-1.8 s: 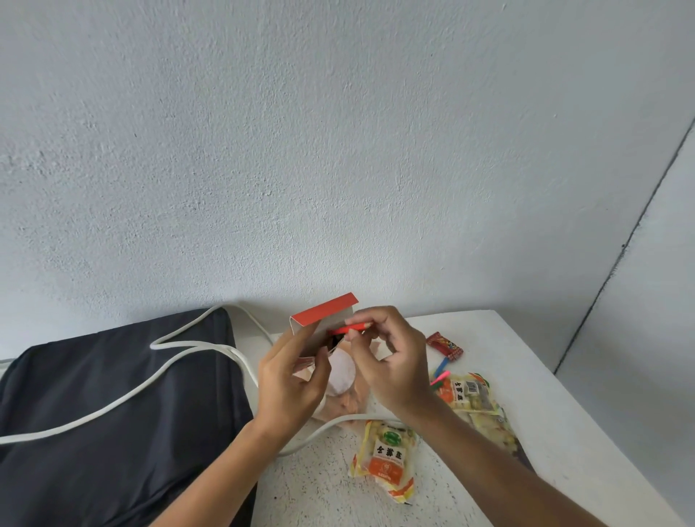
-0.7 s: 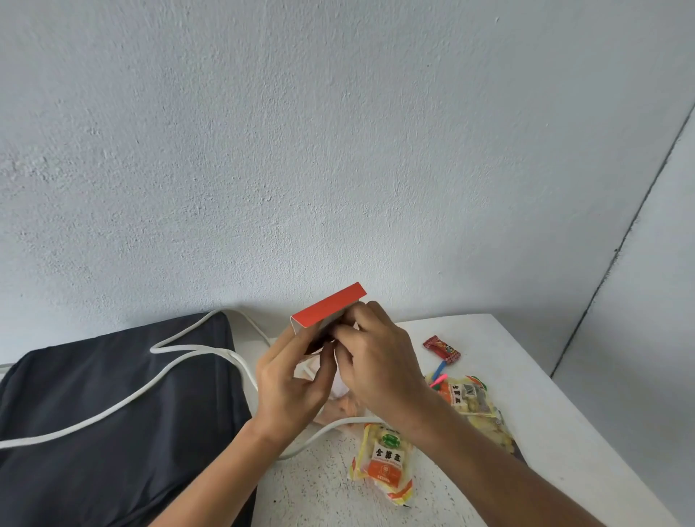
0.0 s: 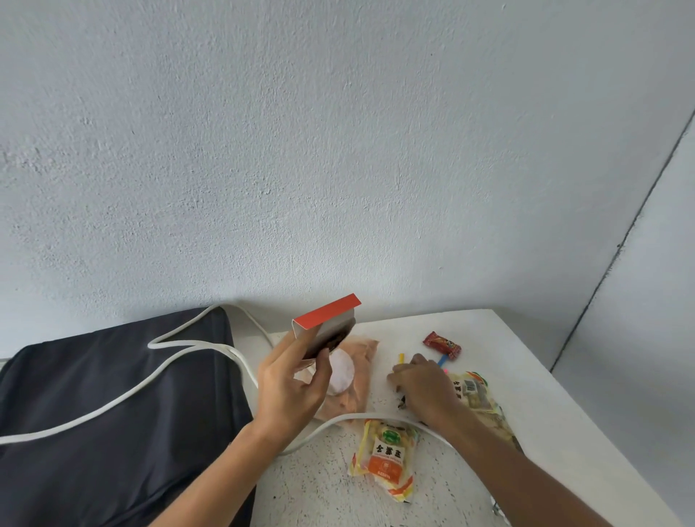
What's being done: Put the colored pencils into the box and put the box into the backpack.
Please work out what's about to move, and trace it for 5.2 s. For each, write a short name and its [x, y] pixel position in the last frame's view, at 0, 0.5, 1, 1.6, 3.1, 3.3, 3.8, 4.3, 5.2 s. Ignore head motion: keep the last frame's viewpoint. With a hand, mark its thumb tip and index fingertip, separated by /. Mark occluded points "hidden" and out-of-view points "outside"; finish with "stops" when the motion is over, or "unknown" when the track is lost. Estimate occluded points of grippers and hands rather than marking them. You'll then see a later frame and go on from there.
red colored pencil box: [326, 332] [322, 338] [326, 335] [330, 328] [341, 341] [339, 337] [337, 331] [336, 331] [328, 334]
yellow pencil: [402, 360] [370, 334] [336, 347] hidden hidden hidden hidden hidden hidden
blue pencil: [442, 361] [442, 361] [442, 361] [442, 361] [362, 327] [350, 339] hidden hidden hidden
black pencil: hidden hidden hidden hidden [384, 363] [384, 363] [384, 363] [384, 363] [389, 336]
left hand: [325, 350]/[338, 319] [321, 355]/[334, 324] [327, 356]/[329, 321] [331, 352]/[336, 317] [342, 353]/[348, 322] [342, 352]/[344, 321] [340, 349]/[341, 319] [340, 345]/[348, 317] [331, 348]/[333, 314]
right hand: [410, 385]/[390, 382] [368, 335]/[375, 331] [344, 344]/[334, 332] [347, 345]/[334, 341] [378, 317]/[378, 306] [354, 342]/[353, 329] [351, 339]/[345, 335] [389, 330]/[373, 320] [390, 334]/[386, 328]

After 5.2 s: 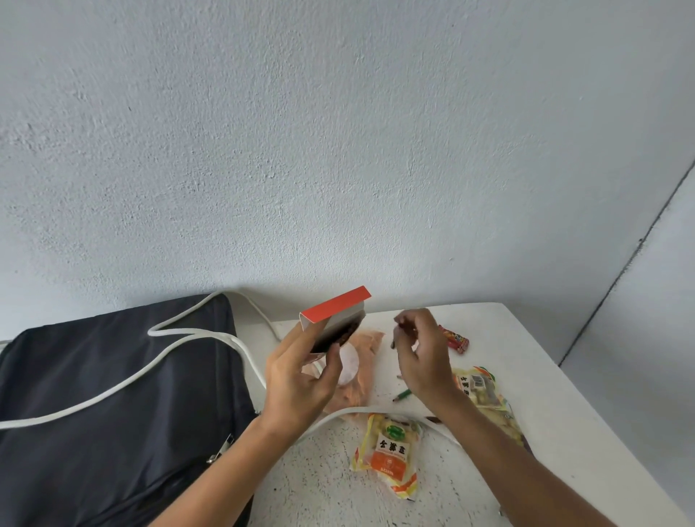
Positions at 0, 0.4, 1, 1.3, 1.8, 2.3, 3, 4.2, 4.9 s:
red colored pencil box: [333, 328] [339, 331] [329, 320] [330, 320] [333, 320] [334, 324] [328, 319] [336, 335] [336, 358]
black pencil: [397, 331] [356, 331] hidden hidden hidden hidden hidden hidden hidden
pink pencil: [442, 374] [442, 374] [442, 374] [442, 374] [442, 374] [442, 374] [442, 374] [376, 317] [373, 330]
left hand: [336, 343]/[339, 308] [340, 347]/[344, 316] [339, 342]/[334, 299] [340, 342]/[334, 295] [341, 341]/[334, 296] [343, 343]/[339, 302] [321, 340]/[320, 292] [327, 349]/[322, 307] [331, 364]/[331, 316]
right hand: [398, 328]/[393, 322] [359, 333]/[351, 324] [343, 332]/[326, 322] [344, 330]/[331, 322] [348, 329]/[339, 327] [350, 331]/[339, 328] [356, 351]/[331, 341] [385, 308]/[379, 307] [383, 329]/[375, 324]

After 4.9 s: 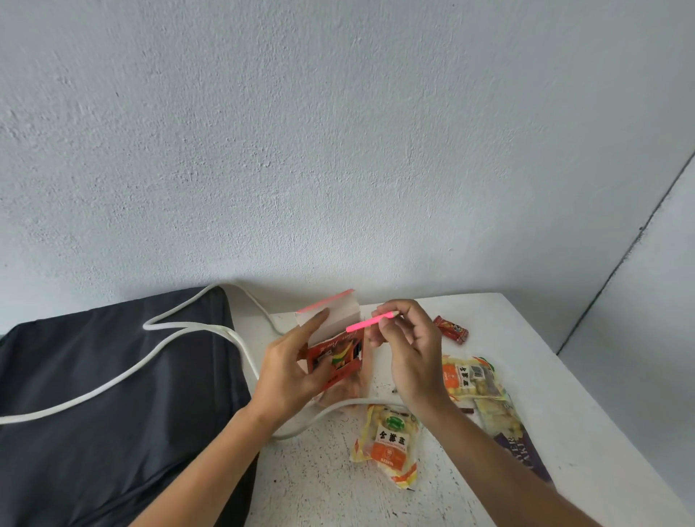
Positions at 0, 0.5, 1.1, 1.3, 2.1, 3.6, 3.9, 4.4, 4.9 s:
red colored pencil box: [335, 350] [341, 363] [348, 377] [349, 378] [338, 372] [334, 454] [337, 452] [344, 463] [355, 480]
pink pencil: [371, 322] [360, 333] [360, 372] [358, 371] hidden [321, 482] [324, 480] [328, 495] [331, 513]
brown pencil: [465, 411] [465, 411] [465, 411] [465, 411] hidden [429, 404] [393, 419] [353, 406] [358, 405]
left hand: [329, 356]/[329, 308] [335, 373]/[340, 319] [347, 391]/[360, 365] [348, 398]/[367, 371] [324, 324]/[355, 339] [305, 385]/[350, 414] [301, 382]/[349, 409] [313, 384]/[371, 423] [330, 393]/[383, 446]
right hand: [382, 320]/[373, 315] [372, 327]/[362, 322] [368, 369]/[357, 358] [364, 368]/[361, 355] [340, 338]/[333, 336] [434, 400]/[423, 376] [394, 383]/[391, 382] [371, 379]/[365, 376] [366, 371]/[361, 360]

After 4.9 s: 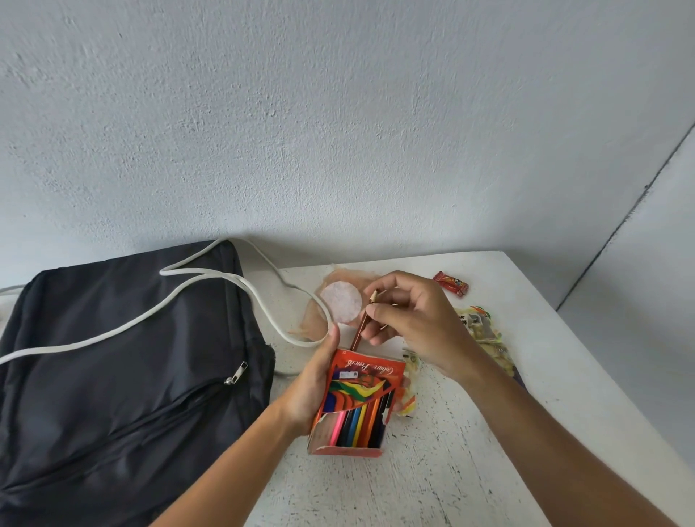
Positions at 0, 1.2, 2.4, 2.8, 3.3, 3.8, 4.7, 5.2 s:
red colored pencil box: [358, 400] [329, 337] [339, 331] [337, 331] [349, 319] [367, 352] [375, 370] [380, 370]
brown pencil: [363, 323] hidden hidden hidden hidden [366, 283] [373, 310] hidden
left hand: [336, 325]/[384, 375] [288, 294]/[356, 312] [321, 291]/[357, 317] [321, 292]/[355, 313] [350, 360]/[355, 310] [362, 393]/[376, 331] [362, 419]/[381, 346] [366, 419]/[384, 341]
right hand: [370, 307]/[365, 297] [345, 373]/[335, 365] [345, 375]/[337, 356] [348, 369]/[339, 360] [366, 353]/[346, 340] [371, 276]/[360, 257] [373, 292]/[381, 295] [362, 302]/[371, 312]

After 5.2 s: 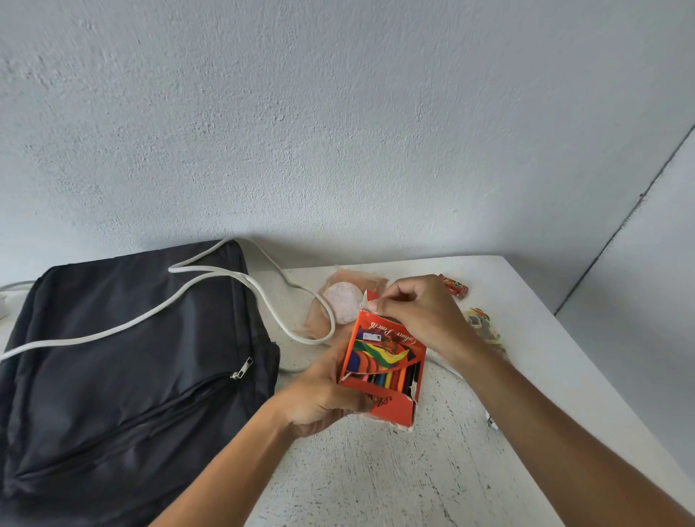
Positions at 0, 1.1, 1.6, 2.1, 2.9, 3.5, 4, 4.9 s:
red colored pencil box: [383, 366] [388, 360] [396, 370] [388, 362] [354, 348] [363, 346] [367, 353] [372, 357]
green pencil: hidden hidden hidden hidden [404, 332] [363, 287] [359, 292] hidden
left hand: [370, 413]/[387, 339] [380, 404]/[393, 331] [382, 426]/[404, 332] [380, 411]/[393, 323] [360, 388]/[334, 298] [368, 388]/[335, 293] [369, 395]/[338, 294] [375, 397]/[343, 297]
right hand: [367, 300]/[375, 310] [374, 306]/[376, 309] [384, 309]/[384, 317] [380, 302]/[377, 317] [417, 340]/[403, 328] [370, 283]/[371, 270] [363, 283]/[360, 268] [348, 308]/[346, 320]

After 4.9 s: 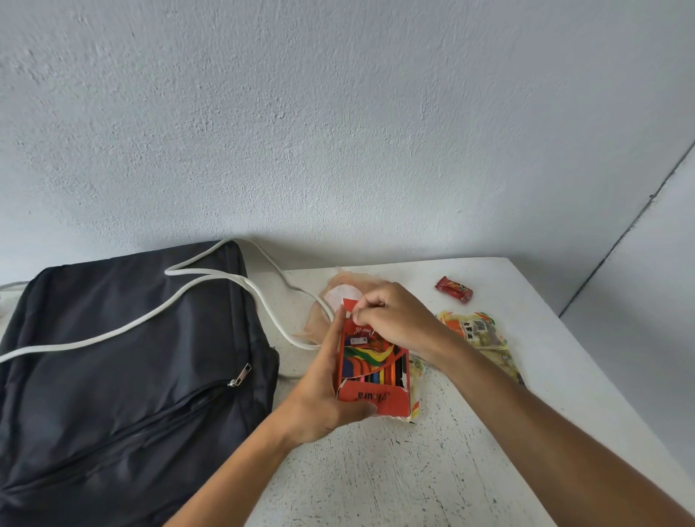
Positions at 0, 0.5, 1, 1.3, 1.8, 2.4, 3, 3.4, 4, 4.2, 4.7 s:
red colored pencil box: [374, 365] [371, 367] [372, 368] [373, 369] [380, 373] [382, 372] [375, 370] [375, 370] [354, 362] [316, 389] [140, 511]
left hand: [377, 408]/[345, 302] [369, 414]/[345, 312] [371, 413]/[347, 309] [371, 414]/[346, 307] [377, 420]/[352, 312] [376, 419]/[354, 313] [375, 412]/[348, 311] [376, 414]/[349, 313] [358, 404]/[326, 303] [295, 362]/[295, 338] [150, 439]/[161, 355]
right hand: [350, 313]/[348, 326] [379, 308]/[376, 305] [378, 315]/[381, 315] [377, 322]/[379, 321] [386, 307]/[382, 310] [382, 323]/[381, 305] [381, 328]/[377, 325] [375, 341]/[375, 320] [352, 337]/[350, 329] [307, 354]/[306, 346] [141, 459]/[159, 427]

